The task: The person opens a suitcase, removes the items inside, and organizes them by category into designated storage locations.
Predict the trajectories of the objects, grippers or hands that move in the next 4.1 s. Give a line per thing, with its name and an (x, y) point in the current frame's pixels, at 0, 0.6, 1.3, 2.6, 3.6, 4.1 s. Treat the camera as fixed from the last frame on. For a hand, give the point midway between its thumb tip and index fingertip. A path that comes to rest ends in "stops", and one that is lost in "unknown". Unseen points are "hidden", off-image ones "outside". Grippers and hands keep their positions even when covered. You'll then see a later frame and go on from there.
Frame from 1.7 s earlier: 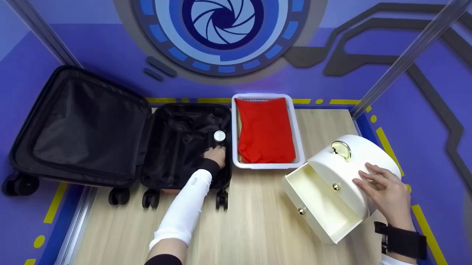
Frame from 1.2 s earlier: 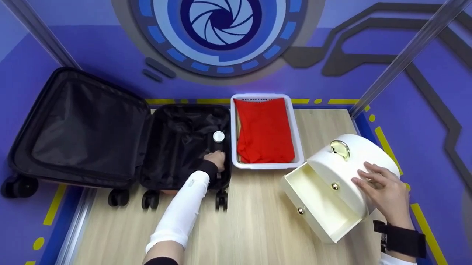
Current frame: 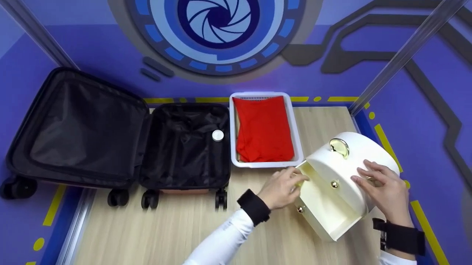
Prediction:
left hand: (305, 185) (315, 196) (317, 197) (305, 211) (323, 198) (318, 199)

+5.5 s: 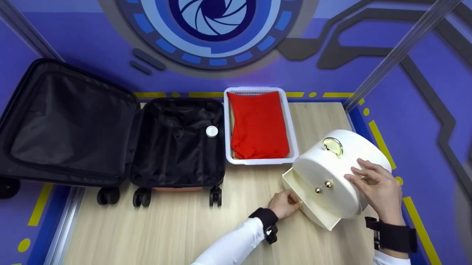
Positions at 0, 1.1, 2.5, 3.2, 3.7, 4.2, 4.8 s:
small white round jar: (212, 131) (212, 131) hidden (235, 149) (281, 187) hidden hidden
left hand: (300, 206) (236, 162) (215, 151) (240, 151) (286, 189) (298, 205) (300, 206)

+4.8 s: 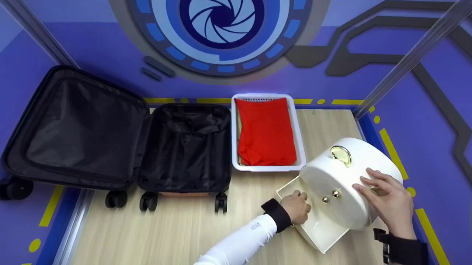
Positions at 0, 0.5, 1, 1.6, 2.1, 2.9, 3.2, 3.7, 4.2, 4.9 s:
cream bottom drawer with gold knob: (316, 219) (316, 219) (316, 219) (312, 215) (315, 212) (317, 204) (317, 204) (325, 203) stops
left hand: (307, 216) (305, 206) (277, 215) (295, 226) (302, 219) (314, 207) (312, 203) (280, 196) (222, 189) unknown
right hand: (361, 186) (361, 186) (360, 185) (361, 186) (361, 186) (360, 187) (361, 187) (360, 188) (337, 189) unknown

